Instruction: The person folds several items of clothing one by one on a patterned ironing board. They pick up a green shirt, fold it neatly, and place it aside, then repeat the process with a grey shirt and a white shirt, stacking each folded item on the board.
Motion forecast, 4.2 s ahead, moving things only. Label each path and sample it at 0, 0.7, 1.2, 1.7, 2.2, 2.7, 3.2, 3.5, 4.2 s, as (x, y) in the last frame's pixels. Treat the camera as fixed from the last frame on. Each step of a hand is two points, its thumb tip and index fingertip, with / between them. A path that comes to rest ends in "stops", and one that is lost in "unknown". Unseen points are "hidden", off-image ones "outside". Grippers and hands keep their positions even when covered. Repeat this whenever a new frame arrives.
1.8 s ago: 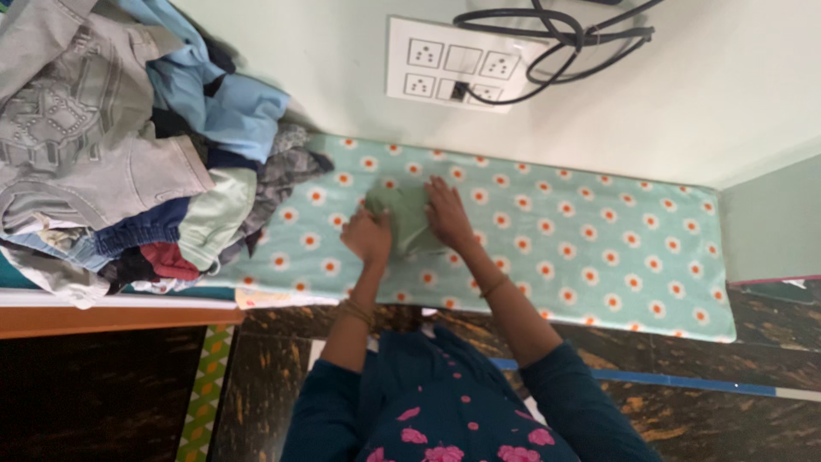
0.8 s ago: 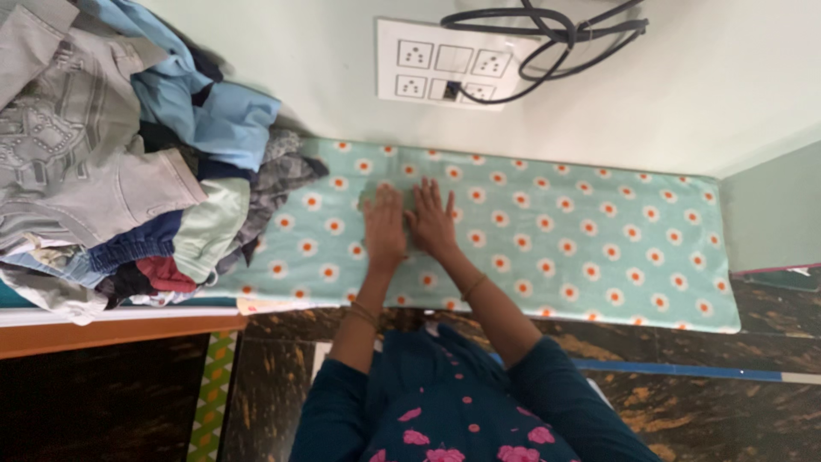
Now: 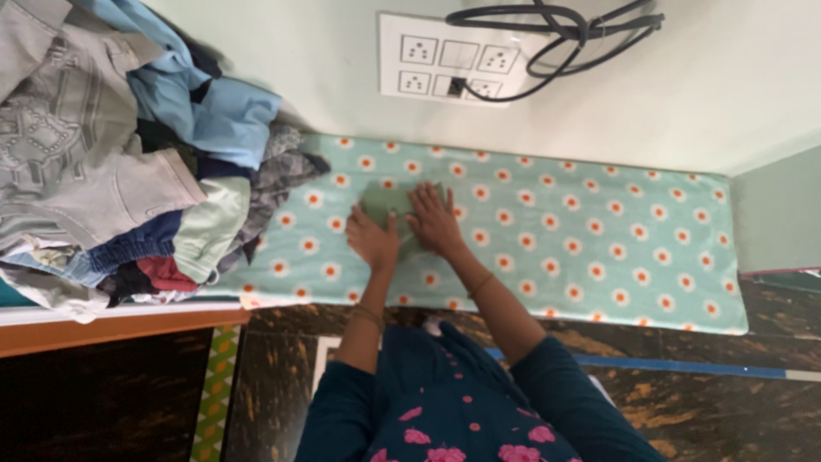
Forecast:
green shirt: (400, 221) (403, 216) (412, 208) (439, 174) (461, 211) (462, 228) stops
left hand: (394, 215)/(353, 206) (403, 214)/(375, 208) (400, 183)/(376, 186) (411, 186)/(391, 163) (438, 204)/(429, 206) (442, 214)/(436, 190) (453, 235)/(452, 206) (459, 229)/(451, 203) (444, 214)/(428, 224)
right hand: (408, 218)/(412, 192) (402, 264)/(399, 211) (430, 240)/(425, 204) (463, 194)/(477, 168) (488, 199)/(484, 198) (482, 215)/(498, 198) (452, 232)/(464, 206) (459, 216)/(478, 194) (477, 220)/(490, 224)

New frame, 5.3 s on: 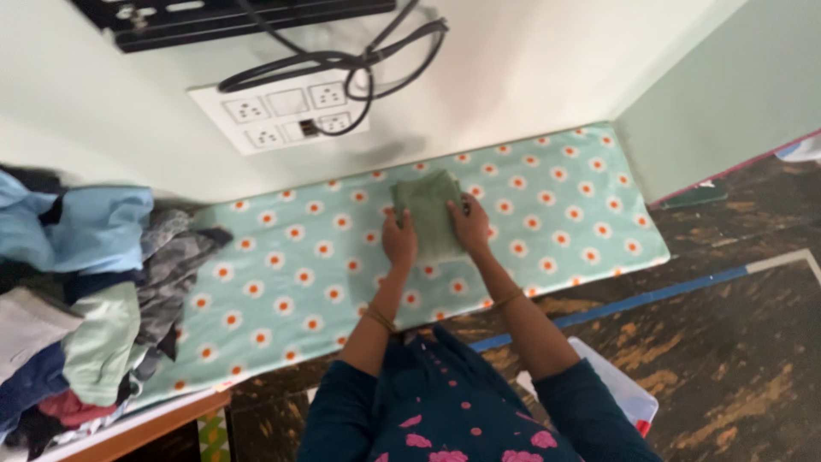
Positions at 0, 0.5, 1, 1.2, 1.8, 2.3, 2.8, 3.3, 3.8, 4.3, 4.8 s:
green shirt: (431, 216) (503, 206) (539, 201) (549, 199) (584, 197) (600, 185) (600, 186) (612, 180) (611, 183) (616, 188) (600, 164)
left hand: (407, 208)/(395, 207) (478, 195)/(464, 191) (513, 191)/(500, 186) (523, 193)/(511, 188) (558, 193)/(545, 189) (570, 184)/(554, 180) (574, 187)/(559, 179) (608, 198)/(608, 170) (602, 207)/(596, 171) (590, 186)/(584, 157) (534, 164)/(526, 133)
right hand: (449, 203)/(461, 194) (521, 195)/(531, 189) (558, 193)/(572, 189) (568, 194)/(580, 190) (603, 193)/(613, 190) (617, 174)/(629, 167) (616, 176)/(624, 165) (606, 180)/(611, 160) (598, 187)/(609, 164) (589, 180)/(607, 161) (546, 160)/(564, 139)

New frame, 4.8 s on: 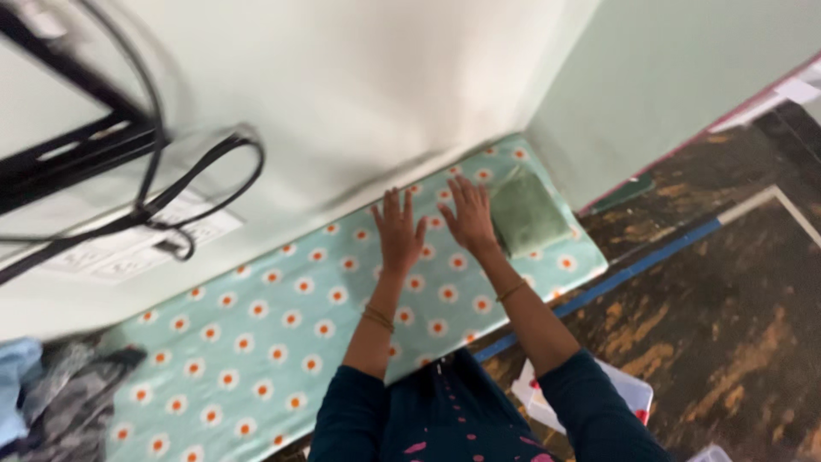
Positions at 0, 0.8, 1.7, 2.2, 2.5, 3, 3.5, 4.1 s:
left hand: (426, 218)/(406, 191) (271, 287)/(234, 276) (49, 453)/outside outside outside outside outside outside
right hand: (440, 207)/(452, 181) (281, 268)/(276, 237) (39, 443)/(12, 414) outside outside outside outside outside

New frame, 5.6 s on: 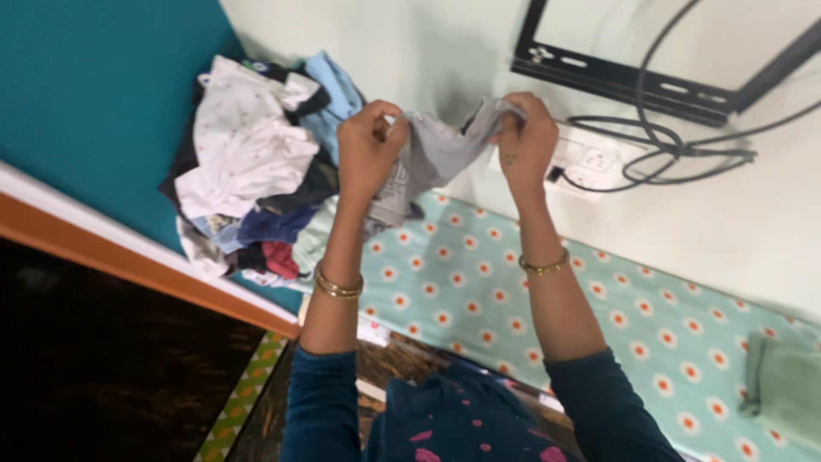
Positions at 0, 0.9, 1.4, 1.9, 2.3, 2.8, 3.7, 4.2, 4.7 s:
grey printed T-shirt: (434, 157) (579, 235) (670, 290) (665, 312) (568, 296) (541, 284) (548, 299) (552, 294) (553, 288)
left hand: (402, 120)/(398, 116) (541, 212)/(526, 208) (647, 274)/(634, 269) (575, 295)/(565, 295) (459, 291)/(452, 292) (453, 295)/(434, 291) (461, 303)/(442, 296) (481, 239)/(465, 235) (490, 226)/(483, 222)
right hand: (513, 113)/(508, 102) (649, 206)/(650, 191) (763, 260)/(760, 250) (658, 240)/(661, 227) (514, 247)/(512, 236) (529, 276)/(535, 265) (583, 331)/(608, 329) (599, 287)/(632, 283) (609, 279)/(618, 278)

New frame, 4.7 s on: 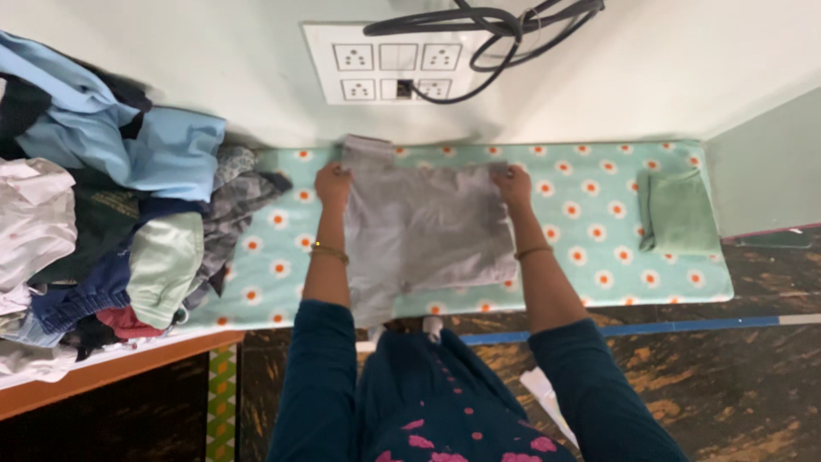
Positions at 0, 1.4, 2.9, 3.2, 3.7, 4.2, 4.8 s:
left hand: (352, 167)/(344, 164) (373, 234)/(354, 205) (362, 163)/(333, 152) (358, 168)/(333, 150) (397, 231)/(393, 203) (397, 262)/(386, 233) (415, 280)/(407, 249)
right hand: (490, 172)/(499, 167) (459, 227)/(483, 200) (377, 221)/(382, 185) (420, 194)/(435, 161) (392, 230)/(407, 199) (433, 256)/(452, 222) (408, 284)/(416, 245)

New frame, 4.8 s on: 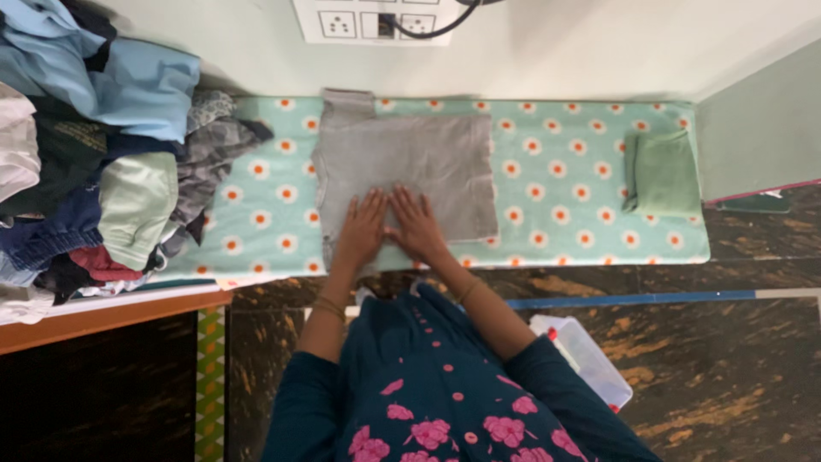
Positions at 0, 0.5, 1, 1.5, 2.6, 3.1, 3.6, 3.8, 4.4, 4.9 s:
grey printed T-shirt: (403, 180) (401, 185) (401, 176) (399, 176) (400, 168) (403, 168) (406, 170) (405, 169) (407, 162) (403, 162)
left hand: (390, 229)/(383, 197) (334, 234)/(360, 212) (326, 246)/(355, 214) (318, 252)/(344, 234) (329, 188)/(320, 191) (328, 199)/(316, 173) (373, 211)/(371, 184) (375, 213)/(363, 179) (370, 203)/(355, 176) (334, 127)/(327, 114)
right hand: (384, 233)/(393, 194) (438, 246)/(435, 197) (465, 222)/(459, 217) (464, 216)/(461, 211) (463, 202)/(470, 200) (462, 194)/(478, 186) (393, 237)/(390, 204) (390, 241)/(387, 205) (440, 223)/(444, 188) (450, 151)/(448, 133)

